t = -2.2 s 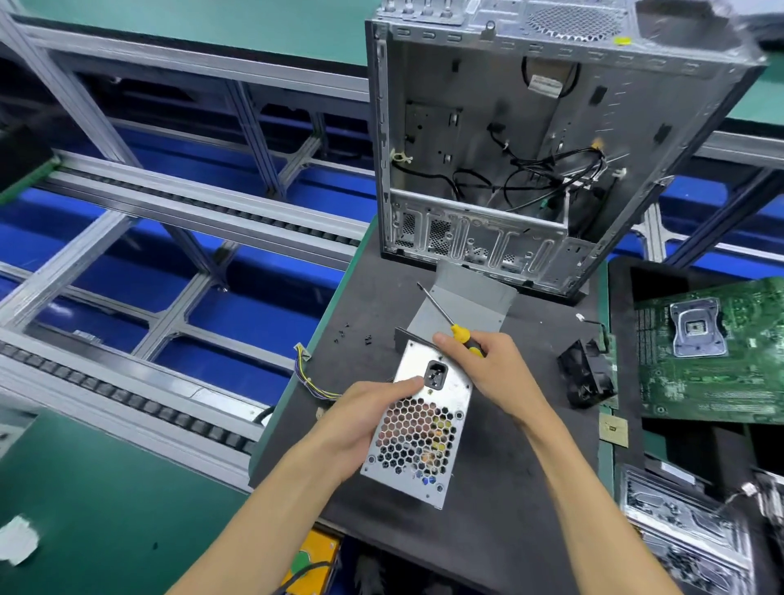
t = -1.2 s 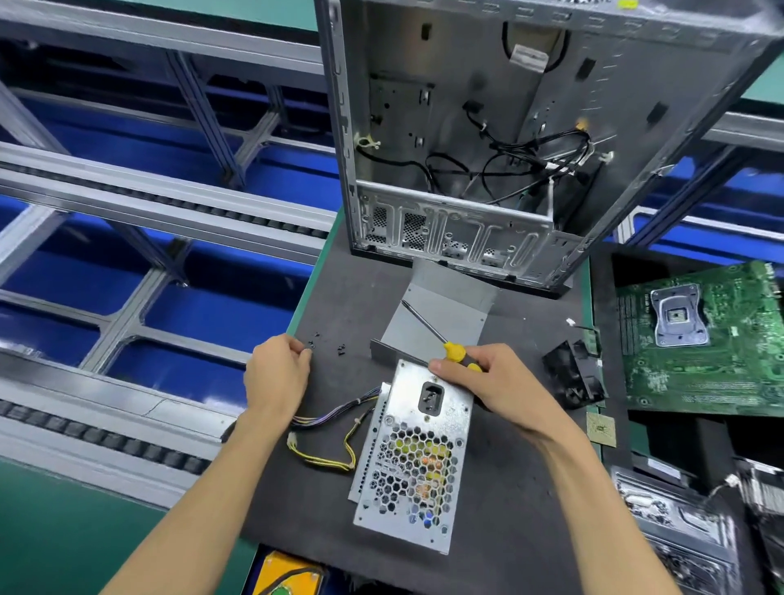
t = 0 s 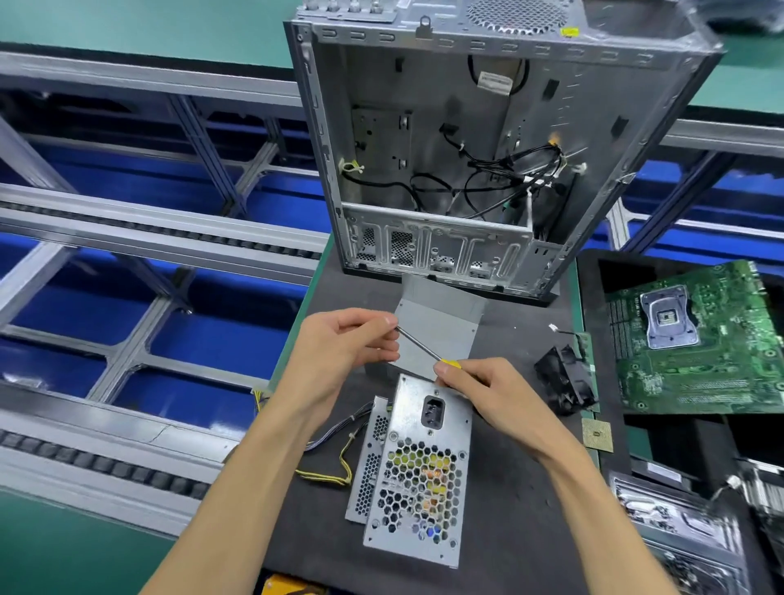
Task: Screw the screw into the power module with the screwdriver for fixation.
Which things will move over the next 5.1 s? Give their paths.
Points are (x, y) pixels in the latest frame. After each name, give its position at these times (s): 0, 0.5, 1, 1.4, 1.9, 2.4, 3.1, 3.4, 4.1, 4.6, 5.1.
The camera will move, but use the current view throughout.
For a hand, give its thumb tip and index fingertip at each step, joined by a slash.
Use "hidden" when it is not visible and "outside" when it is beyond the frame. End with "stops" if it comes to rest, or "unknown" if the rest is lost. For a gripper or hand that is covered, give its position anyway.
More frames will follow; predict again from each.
yellow and black screwdriver: (450, 364) (447, 362) (449, 362) (447, 361) (449, 360) (503, 347) (524, 393) (518, 395) (522, 395) (501, 383) (476, 366)
small black screw: (394, 325) (392, 321) (399, 327) (388, 321) (392, 319) (462, 285) (448, 394) (447, 401) (451, 400) (452, 406) (447, 406)
left hand: (391, 322)/(397, 325) (390, 320)/(399, 316) (392, 324)/(403, 324) (374, 314)/(389, 332) (417, 406)/(433, 408) (413, 406)/(431, 411) (414, 405)/(430, 416) (419, 407)/(437, 418) stops
right hand: (433, 363)/(463, 402) (429, 360)/(452, 397) (430, 362)/(467, 397) (429, 360)/(463, 398) (434, 358)/(455, 394) (513, 344)/(498, 357) (545, 399)/(538, 398) (537, 400)/(531, 400) (542, 398)/(537, 398) (517, 385)/(527, 369) (454, 317)/(435, 309)

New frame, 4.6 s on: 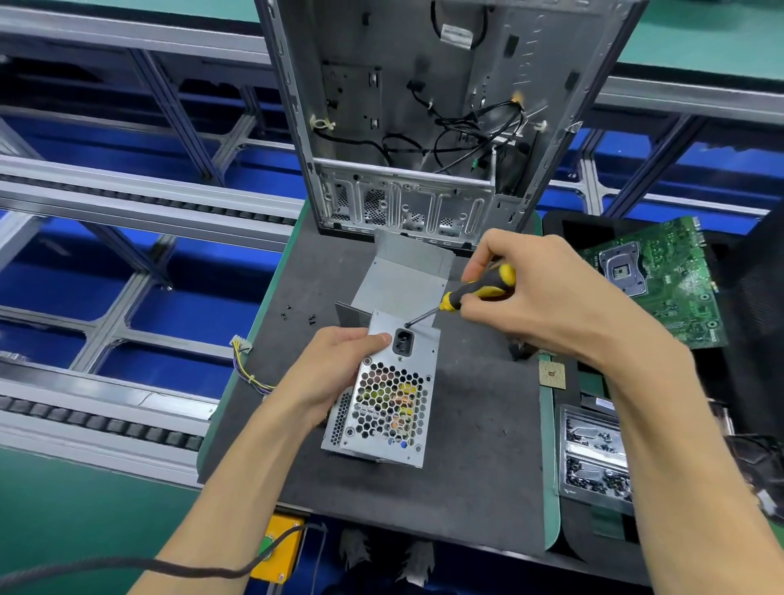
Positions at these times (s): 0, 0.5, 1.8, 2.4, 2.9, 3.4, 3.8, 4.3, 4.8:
yellow and black screwdriver: (450, 302) (429, 290) (399, 277) (393, 280) (398, 277) (387, 278) (384, 278) stops
power module with honeycomb vent and cables: (387, 393) (388, 393) (376, 391) (377, 392) (373, 392) (372, 391) (372, 392) (370, 391) (378, 390)
small black screw: (407, 324) (407, 326) (395, 323) (395, 324) (391, 323) (390, 323) (392, 325) (390, 324) (398, 324)
left hand: (388, 340)/(404, 351) (387, 339)/(403, 350) (376, 340)/(391, 349) (376, 339)/(390, 346) (371, 338)/(386, 348) (372, 339)/(386, 346) (370, 339)/(386, 345) (369, 336)/(384, 345) (305, 311)/(314, 322)
right hand: (463, 302)/(472, 290) (409, 246)/(392, 239) (414, 207)/(368, 213) (391, 225)/(393, 219) (420, 206)/(373, 218) (384, 216)/(386, 230) (380, 215)/(384, 226) (407, 194)/(361, 204) (391, 207)/(378, 224)

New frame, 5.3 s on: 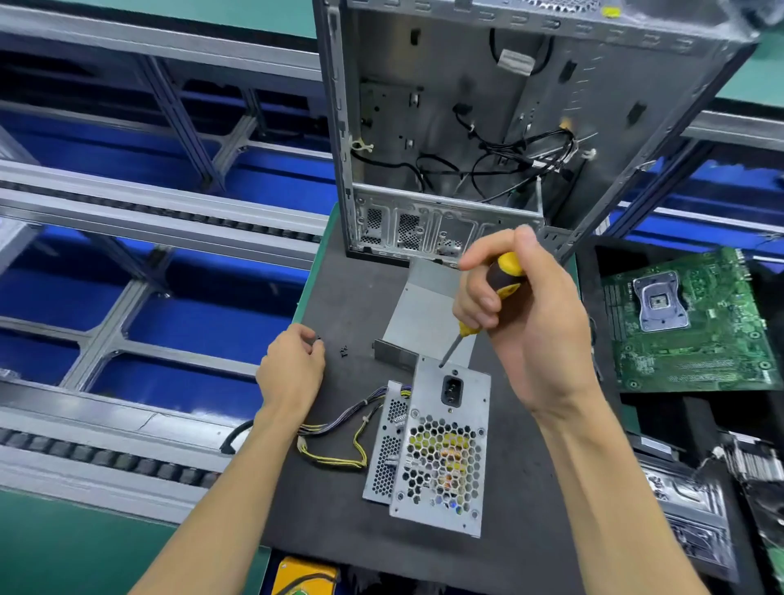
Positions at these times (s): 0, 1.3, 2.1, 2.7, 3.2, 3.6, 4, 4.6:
yellow and black screwdriver: (469, 325) (532, 319) (592, 359) (531, 395) (520, 394) (505, 400) (495, 404) (472, 402)
small black screw: (317, 339) (439, 341) (491, 388) (483, 436) (470, 434) (470, 444) (470, 449) (458, 456)
left hand: (315, 339)/(310, 337) (431, 350)/(442, 340) (417, 357)/(412, 357) (436, 407)/(450, 400) (437, 407)/(453, 400) (433, 407)/(447, 402) stops
right hand: (508, 231)/(459, 267) (618, 276)/(622, 302) (701, 309)/(698, 343) (582, 326)/(584, 368) (565, 331)/(563, 372) (543, 329)/(516, 364) (500, 329)/(502, 354) (488, 327)/(435, 332)

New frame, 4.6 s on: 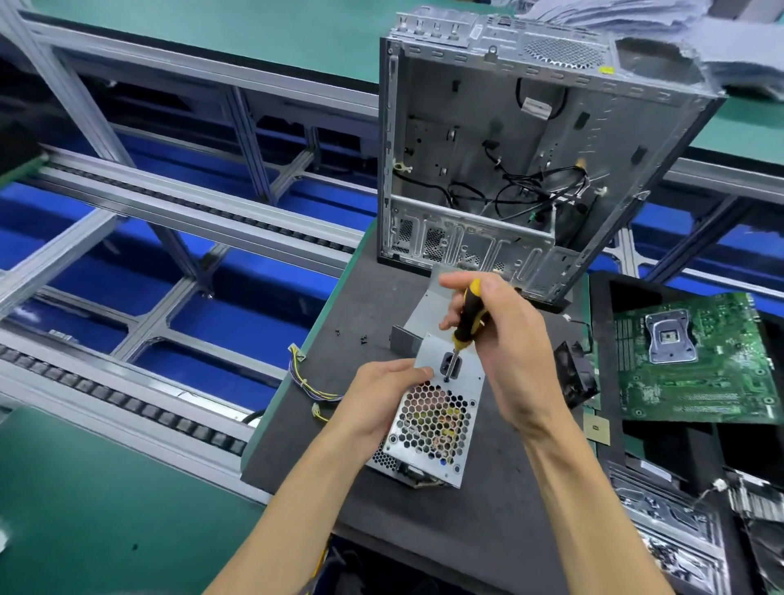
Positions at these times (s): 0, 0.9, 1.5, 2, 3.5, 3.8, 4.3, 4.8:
yellow and black screwdriver: (463, 339) (473, 348) (465, 344) (471, 348) (462, 339) (460, 339) (468, 335) (501, 314)
right hand: (481, 278)/(440, 281) (481, 282)/(475, 293) (478, 283)/(455, 293) (471, 291)/(478, 299) (479, 280)/(457, 276) (467, 290)/(469, 287) (495, 273)/(459, 260) (551, 266)/(522, 266)

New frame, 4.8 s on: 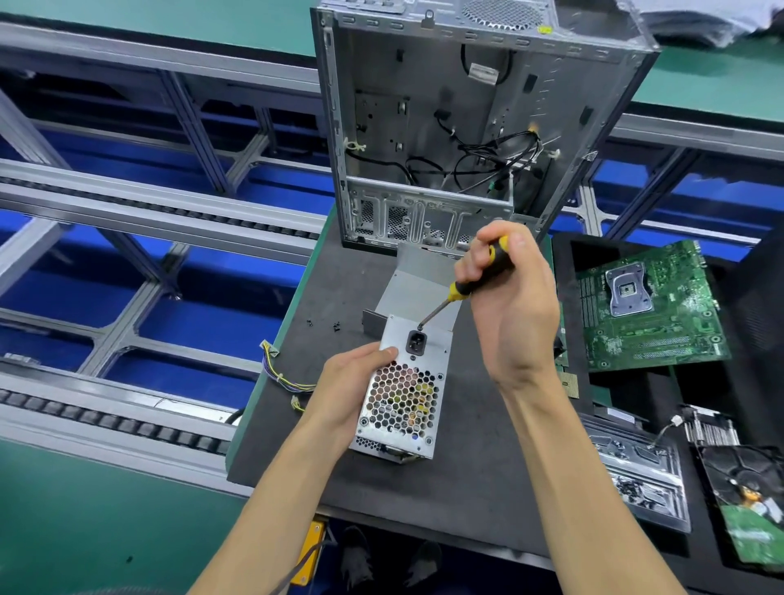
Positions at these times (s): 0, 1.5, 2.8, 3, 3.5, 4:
yellow and black screwdriver: (458, 291) (453, 290) (481, 287) (535, 307) (558, 389) (553, 396)
power module with honeycomb vent and cables: (402, 391) (403, 391) (417, 393) (443, 403) (461, 420) (467, 427)
small black screw: (419, 328) (420, 327) (434, 330) (476, 342) hidden hidden
small black screw: (413, 358) (413, 358) (413, 358) (476, 371) hidden hidden
left hand: (397, 354)/(413, 349) (398, 352)/(414, 349) (410, 354)/(426, 355) (454, 373)/(469, 370) (525, 417)/(516, 419) (447, 357)/(445, 352)
right hand: (502, 238)/(474, 241) (490, 246)/(456, 249) (524, 231)/(493, 248) (497, 273)/(514, 305) (508, 383)/(536, 392) (512, 383)/(536, 399)

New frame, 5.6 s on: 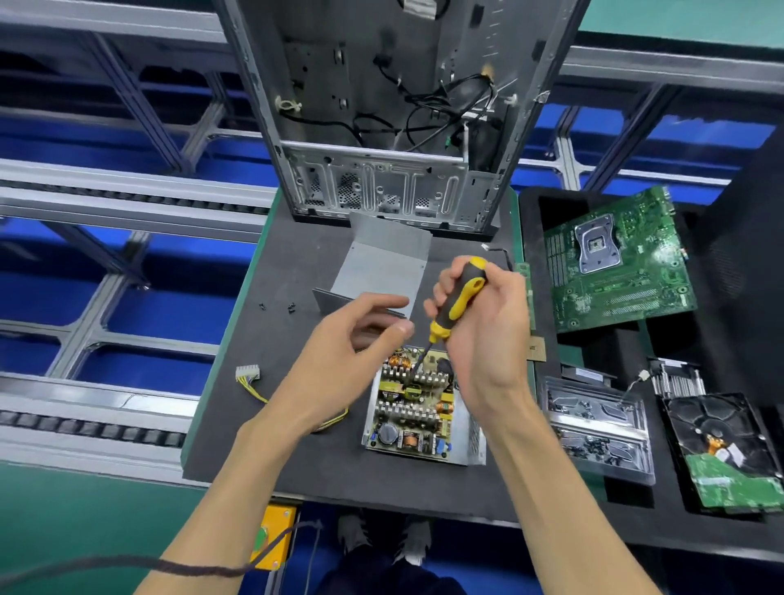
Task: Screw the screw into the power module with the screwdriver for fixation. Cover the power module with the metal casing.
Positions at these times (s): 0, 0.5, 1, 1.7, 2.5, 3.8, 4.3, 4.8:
yellow and black screwdriver: (441, 329) (303, 320) (316, 340) (314, 339) hidden hidden hidden hidden
grey folded metal casing: (379, 270) (379, 270) (376, 268) (348, 213) (408, 283) (430, 348) (482, 356) (435, 360)
left hand: (403, 327)/(409, 306) (295, 327)/(305, 320) (298, 345)/(317, 336) (302, 263)/(322, 279) (334, 242)/(380, 255) (383, 292)/(408, 307) (336, 331)/(355, 321) (370, 313)/(386, 333)
right hand: (483, 267)/(452, 279) (393, 282)/(379, 272) (348, 299)/(342, 293) (360, 245)/(355, 248) (451, 305)/(443, 270) (487, 301)/(472, 306) (523, 318)/(509, 328) (477, 314)/(463, 318)

